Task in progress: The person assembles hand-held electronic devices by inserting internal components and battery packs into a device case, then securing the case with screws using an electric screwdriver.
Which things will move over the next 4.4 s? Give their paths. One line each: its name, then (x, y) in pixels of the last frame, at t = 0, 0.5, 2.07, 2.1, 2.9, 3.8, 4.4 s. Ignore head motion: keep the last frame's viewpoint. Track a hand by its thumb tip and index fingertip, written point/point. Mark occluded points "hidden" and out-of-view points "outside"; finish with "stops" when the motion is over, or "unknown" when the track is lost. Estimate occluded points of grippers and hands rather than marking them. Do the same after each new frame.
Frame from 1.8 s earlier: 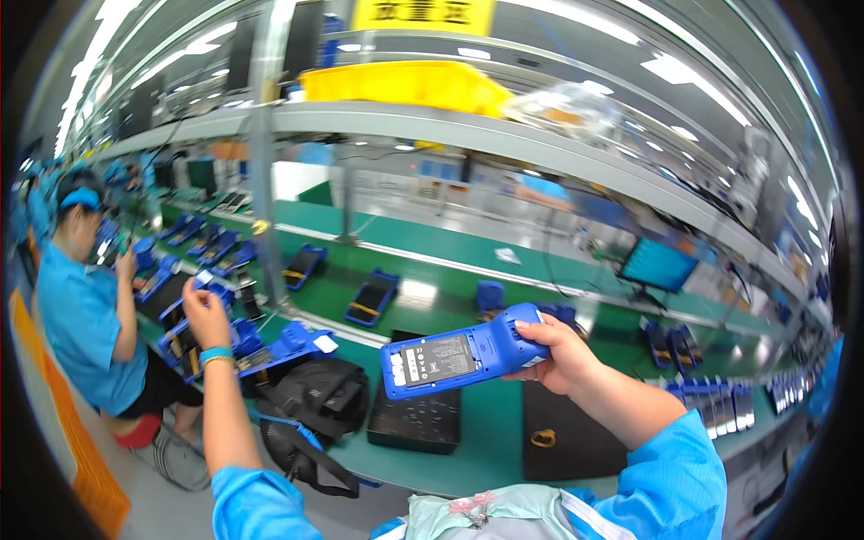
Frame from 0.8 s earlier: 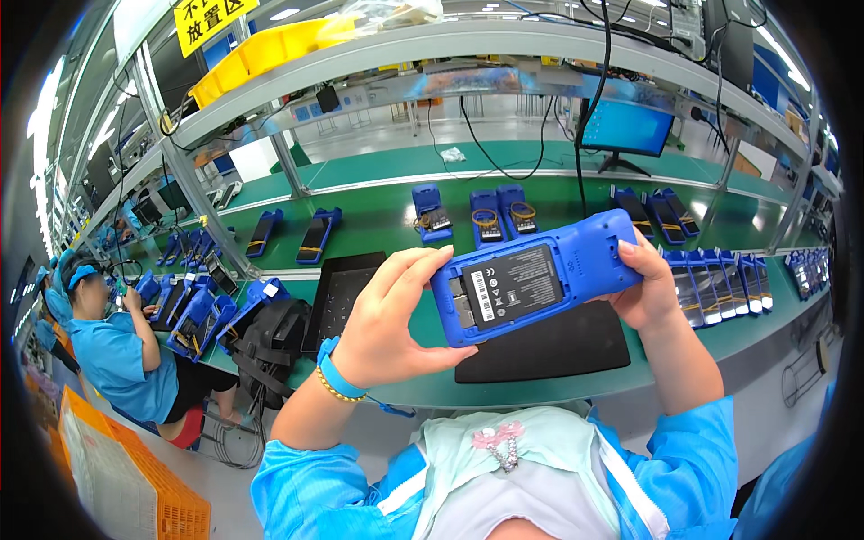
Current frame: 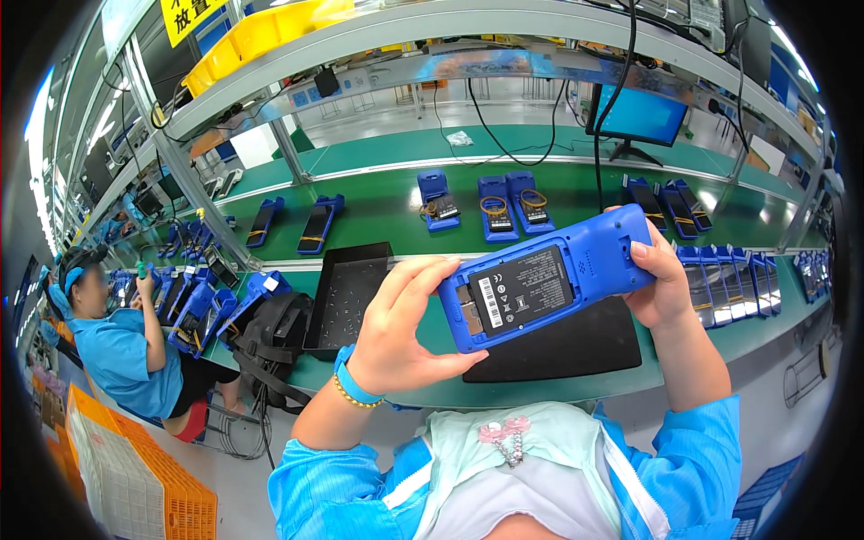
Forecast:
blue handheld terminal: (547, 281) (541, 275) (255, 316) (254, 317) (247, 302) (161, 298) (161, 298)
left hand: (473, 347)/(461, 261) (471, 344)/(457, 260) (307, 353)/(291, 343) (308, 353)/(291, 343) (287, 360)/(274, 349) (457, 360)/(453, 331) (489, 357)/(482, 352)
right hand: (636, 244)/(610, 212) (632, 245)/(607, 203) (400, 244)/(397, 232) (398, 244)/(396, 232) (357, 247)/(353, 226) (501, 344)/(492, 330) (497, 352)/(495, 345)

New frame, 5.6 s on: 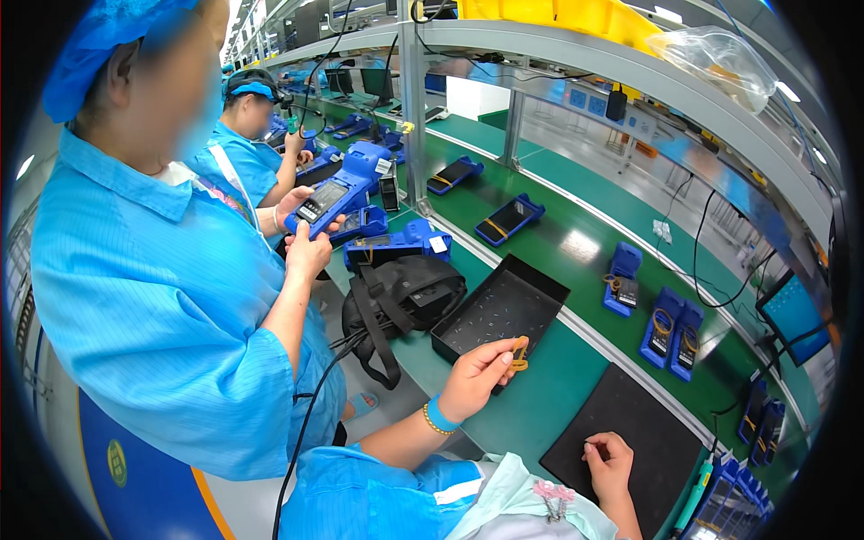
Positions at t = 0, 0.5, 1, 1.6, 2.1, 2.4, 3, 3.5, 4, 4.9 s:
yellow rubber band: (520, 356) (524, 362) (548, 397) (571, 432) (572, 434) (571, 434) (557, 421) (541, 428) (569, 399) (555, 386)
left hand: (506, 358)/(521, 341) (512, 362)/(527, 345) (556, 450)/(574, 442) (546, 436)/(553, 428) (545, 446)/(551, 436) (546, 444)/(551, 434) (545, 427)/(547, 422) (534, 427)/(535, 424) (551, 402)/(555, 397) (540, 404)/(545, 397)
right hand: (587, 447)/(589, 444) (587, 448)/(589, 445) (554, 456)/(562, 422) (586, 421)/(577, 420) (586, 420)/(576, 421) (586, 421)/(576, 423) (571, 423)/(552, 396) (593, 403)/(576, 386) (626, 495)/(628, 482) (654, 500)/(664, 489)

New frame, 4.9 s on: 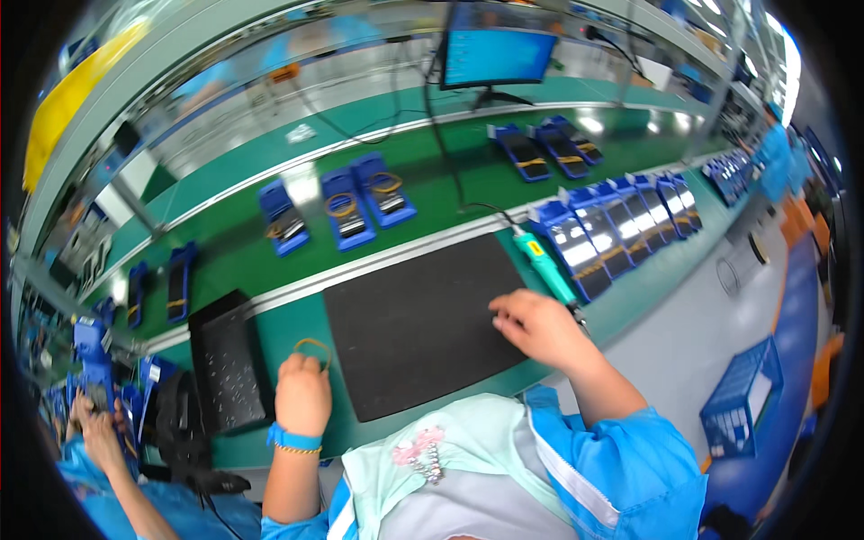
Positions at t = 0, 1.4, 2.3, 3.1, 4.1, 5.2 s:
blue handheld terminal with rubber band: (571, 250) (567, 221) (540, 242) (352, 312) (367, 318) (360, 329)
left hand: (322, 376)/(317, 369) (338, 383)/(315, 366) (359, 391)/(346, 366) (371, 389)/(351, 332) (385, 388)/(353, 355) (392, 397)/(365, 367)
right hand: (502, 324)/(500, 307) (564, 222)/(562, 188) (567, 281)/(546, 184) (364, 261)/(315, 246) (365, 293)/(366, 285) (422, 383)/(403, 342)

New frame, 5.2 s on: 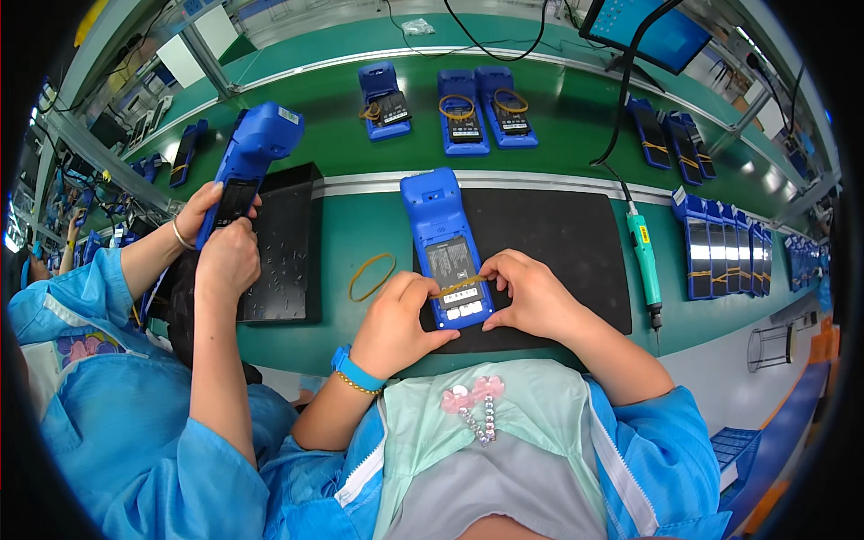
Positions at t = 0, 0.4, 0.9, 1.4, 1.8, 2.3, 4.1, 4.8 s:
blue handheld terminal with rubber band: (697, 248) (697, 248) (697, 248) (697, 248) (697, 248) (704, 232) (510, 241) (510, 241)
left hand: (452, 335)/(436, 293) (452, 338)/(436, 296) (445, 333)/(431, 296) (443, 327)/(431, 291) (419, 339)/(400, 289) (441, 340)/(424, 279) (473, 235)/(491, 215) (554, 274)/(568, 271)
right hand: (487, 328)/(485, 278) (489, 329)/(486, 285) (488, 325)/(487, 284) (485, 324)/(482, 280) (659, 251)/(677, 230) (700, 244)/(701, 246) (558, 288)/(557, 261) (649, 291)/(663, 273)

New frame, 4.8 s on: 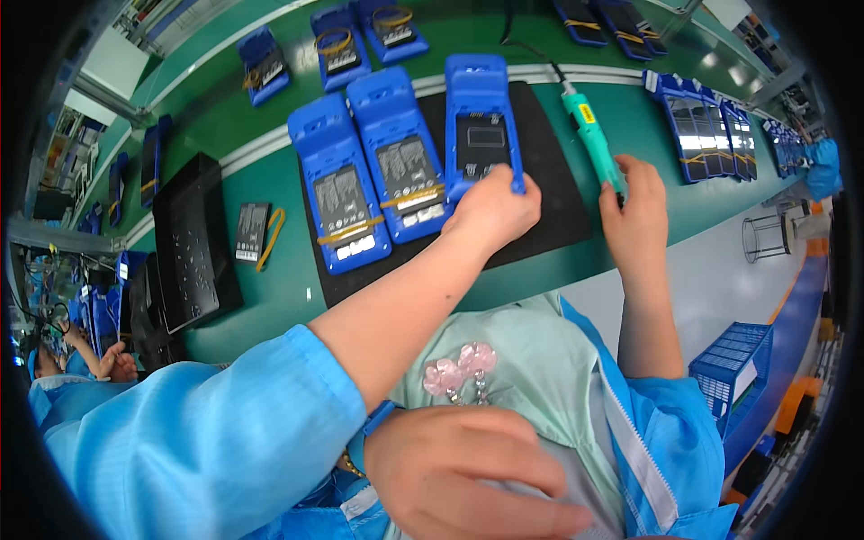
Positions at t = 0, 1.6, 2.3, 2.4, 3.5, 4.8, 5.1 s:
blue handheld terminal: (481, 128) (495, 134) stops
teal electric screwdriver: (593, 139) (652, 58) (641, 95) (640, 95) (654, 95) (662, 104) (666, 109)
left hand: (482, 184)/(498, 177) (509, 239)/(515, 222) (523, 266)/(524, 247) (523, 267)/(523, 249) (518, 266)/(518, 255) (516, 266)/(518, 249) (511, 262)/(523, 234)
right hand: (608, 184)/(621, 159) (630, 42)/(615, 31) (646, 84)/(619, 62) (644, 83)/(618, 63) (720, 106)/(604, 53) (741, 135)/(611, 35) (732, 131)/(607, 45)

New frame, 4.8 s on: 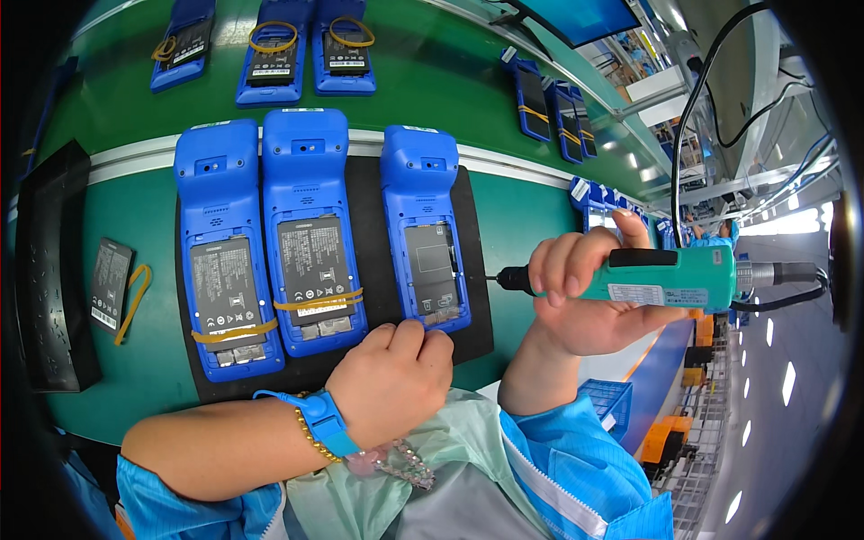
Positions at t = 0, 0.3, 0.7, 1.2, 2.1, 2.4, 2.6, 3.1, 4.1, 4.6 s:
teal electric screwdriver: (635, 277) (635, 279) (630, 275) (658, 226) (636, 229) (634, 230) (634, 231) (637, 234) (628, 227) (637, 229)
left hand: (418, 377)/(422, 360) (413, 373)/(429, 344) (409, 374)/(427, 341) (454, 268)/(459, 259) (437, 278)/(449, 269) (442, 279)/(456, 267) (443, 274)/(453, 264) (431, 247)/(408, 259) (38, 305)/(35, 291) (391, 306)/(417, 292)
right hand: (690, 320)/(629, 202) (680, 306)/(615, 206) (674, 300)/(598, 201) (693, 255)/(635, 169) (665, 238)/(647, 184) (669, 235)/(645, 179) (662, 240)/(637, 183) (665, 244)/(639, 183) (663, 235)/(614, 172) (668, 239)/(621, 177)

